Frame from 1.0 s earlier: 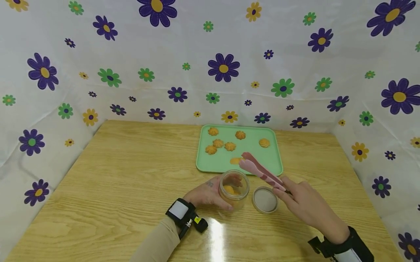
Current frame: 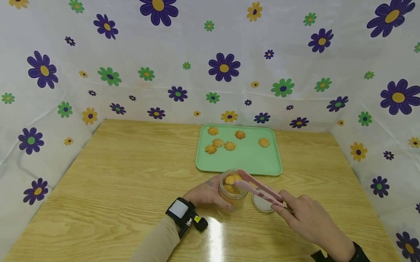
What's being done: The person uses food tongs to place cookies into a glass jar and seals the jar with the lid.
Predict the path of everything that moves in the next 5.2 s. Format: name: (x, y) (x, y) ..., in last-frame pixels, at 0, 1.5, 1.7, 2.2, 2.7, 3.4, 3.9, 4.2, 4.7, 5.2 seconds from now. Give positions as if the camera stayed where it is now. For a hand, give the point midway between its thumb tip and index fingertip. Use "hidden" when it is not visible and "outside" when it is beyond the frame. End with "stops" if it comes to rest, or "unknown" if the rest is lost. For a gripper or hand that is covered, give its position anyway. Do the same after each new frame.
pink food tongs: (260, 189) (267, 165) (271, 157) (275, 150) (274, 148) (270, 148) (269, 148) (270, 149) (271, 153) (270, 156)
small flower-shaped cookie: (230, 180) (237, 190) stops
round golden cookie: (264, 143) (264, 143) (264, 143) (264, 143) (264, 143) (264, 143) (258, 140) (258, 141) (258, 144) (253, 145)
right hand: (265, 203) (267, 182) (270, 172) (273, 161) (270, 158) (268, 160) (267, 160) (268, 161) (269, 164) (267, 169)

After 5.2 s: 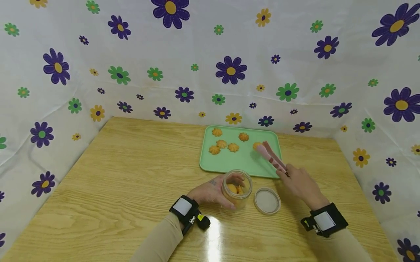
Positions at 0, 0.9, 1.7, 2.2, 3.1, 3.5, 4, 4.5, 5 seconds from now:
pink food tongs: (274, 159) (272, 173) (267, 187) (265, 192) (262, 194) (261, 194) (262, 193) (261, 193) (260, 185)
round golden cookie: (258, 146) (252, 157) (244, 170) (239, 177) (236, 180) (237, 179) (237, 179) (233, 185) (233, 185)
right hand: (270, 171) (272, 190) (271, 203) (268, 209) (266, 209) (265, 209) (264, 209) (263, 209) (263, 202)

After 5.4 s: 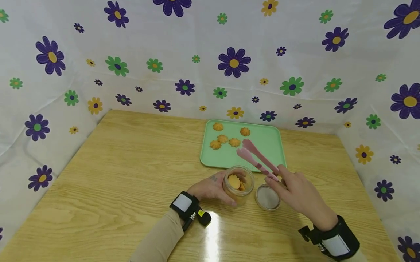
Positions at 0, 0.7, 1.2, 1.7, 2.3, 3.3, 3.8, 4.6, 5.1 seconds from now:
pink food tongs: (259, 159) (253, 146) (246, 145) (245, 147) (244, 147) (252, 153) (257, 158) (262, 165) (264, 171)
flower-shaped cookie: (234, 143) (234, 143) (234, 143) (234, 143) (235, 141) (234, 144) (236, 148) (239, 154) (240, 160)
right hand: (260, 178) (252, 158) (246, 156) (244, 157) (245, 158) (254, 166) (258, 173) (264, 182) (266, 187)

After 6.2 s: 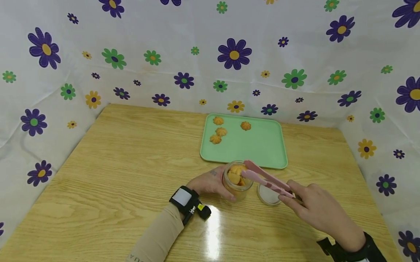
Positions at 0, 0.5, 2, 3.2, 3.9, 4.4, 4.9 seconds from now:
pink food tongs: (267, 179) (267, 181) (258, 152) (231, 143) (229, 142) (225, 144) (231, 145)
flower-shaped cookie: (238, 170) (241, 179) stops
right hand: (273, 194) (273, 195) (260, 168) (234, 153) (232, 152) (230, 153) (235, 154)

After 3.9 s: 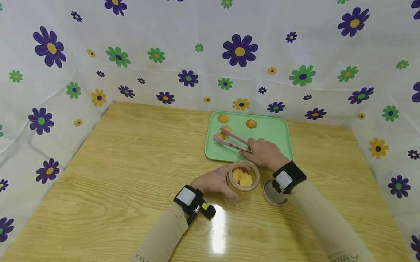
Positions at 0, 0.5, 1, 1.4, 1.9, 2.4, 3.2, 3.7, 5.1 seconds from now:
pink food tongs: (234, 141) (230, 143) (236, 144) (241, 146) (253, 147) (265, 149) (270, 164) (272, 170) (272, 179)
flower-shaped cookie: (219, 137) (214, 138) (220, 138) (225, 140) (235, 139) (243, 137) (244, 151) (245, 161) (241, 171)
right hand: (237, 151) (234, 153) (240, 153) (245, 156) (256, 159) (268, 164) (275, 178) (278, 185) (278, 192)

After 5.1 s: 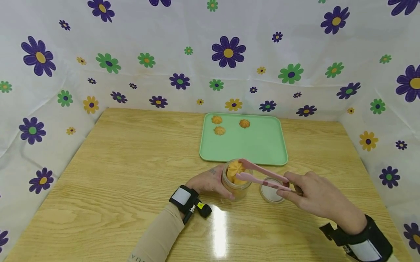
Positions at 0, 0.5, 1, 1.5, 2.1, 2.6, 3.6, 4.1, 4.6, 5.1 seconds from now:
pink food tongs: (264, 177) (264, 177) (261, 152) (247, 139) (242, 138) (236, 138) (230, 135) (230, 135) (236, 139) (241, 144)
flower-shaped cookie: (219, 131) (219, 131) (219, 131) (219, 131) (219, 131) (219, 131) (219, 131) (219, 131) (224, 134) (226, 138)
right hand: (271, 189) (269, 188) (265, 168) (251, 153) (244, 149) (238, 148) (233, 145) (232, 144) (239, 148) (243, 153)

